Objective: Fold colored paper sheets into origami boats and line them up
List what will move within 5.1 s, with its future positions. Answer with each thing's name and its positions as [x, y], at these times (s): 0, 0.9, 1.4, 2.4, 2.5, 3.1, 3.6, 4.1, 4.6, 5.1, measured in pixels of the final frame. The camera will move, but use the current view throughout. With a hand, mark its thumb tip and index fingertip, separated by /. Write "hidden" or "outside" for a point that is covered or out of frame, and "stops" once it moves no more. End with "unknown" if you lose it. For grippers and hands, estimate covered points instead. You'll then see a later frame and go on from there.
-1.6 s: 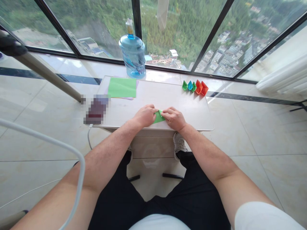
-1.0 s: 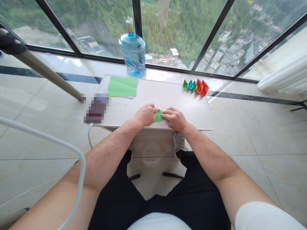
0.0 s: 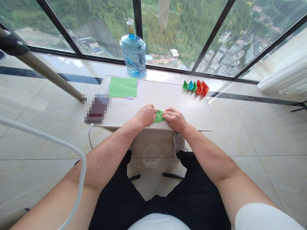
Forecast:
left hand: [156, 114]/[158, 113] [158, 118]/[163, 117] [158, 118]/[162, 119] [158, 118]/[161, 118] [158, 118]/[161, 118] [157, 118]/[161, 117] [157, 119]/[161, 111] [151, 114]/[148, 116] [153, 116]/[158, 115] [155, 119]/[158, 118]
right hand: [165, 117]/[161, 121] [164, 117]/[161, 120] [169, 117]/[165, 119] [170, 117]/[166, 118] [172, 117]/[169, 119] [170, 119]/[165, 117] [171, 119]/[169, 118] [157, 134]/[154, 119] [161, 132]/[155, 119] [167, 129]/[161, 124]

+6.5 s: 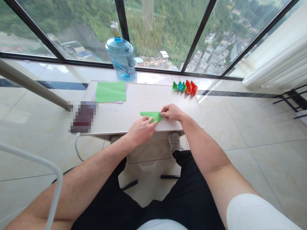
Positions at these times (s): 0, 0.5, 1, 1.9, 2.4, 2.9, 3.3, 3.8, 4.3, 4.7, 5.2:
left hand: [155, 129]/[157, 124] [155, 129]/[158, 119] [155, 129]/[158, 120] [155, 129]/[157, 121] [155, 129]/[157, 121] [152, 127]/[157, 121] [152, 125]/[157, 121] [152, 120]/[150, 110] [148, 118]/[149, 114] [148, 116]/[150, 115] [145, 117]/[146, 117]
right hand: [161, 115]/[160, 115] [159, 115]/[158, 114] [159, 114]/[158, 114] [164, 115]/[166, 108] [166, 111]/[168, 109] [155, 123]/[161, 115] [162, 116]/[167, 111] [159, 118]/[159, 112] [158, 119]/[157, 113] [157, 116]/[156, 115] [161, 115]/[160, 115]

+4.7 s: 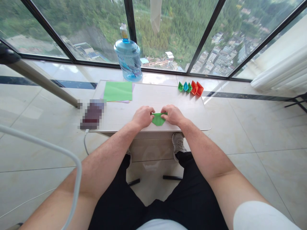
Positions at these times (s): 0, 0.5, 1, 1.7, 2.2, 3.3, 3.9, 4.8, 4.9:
left hand: [153, 116]/[155, 114] [150, 116]/[151, 116] [152, 117]/[155, 116] [153, 116]/[157, 117] [153, 117]/[160, 117] [150, 119]/[152, 119] [144, 121]/[144, 115] [164, 132]/[160, 118] [165, 132]/[161, 118]

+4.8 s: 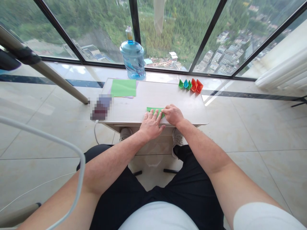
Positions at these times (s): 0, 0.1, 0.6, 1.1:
right hand: [164, 113]/[162, 114] [164, 113]/[162, 113] [165, 113]/[166, 114] [177, 107]/[174, 105]

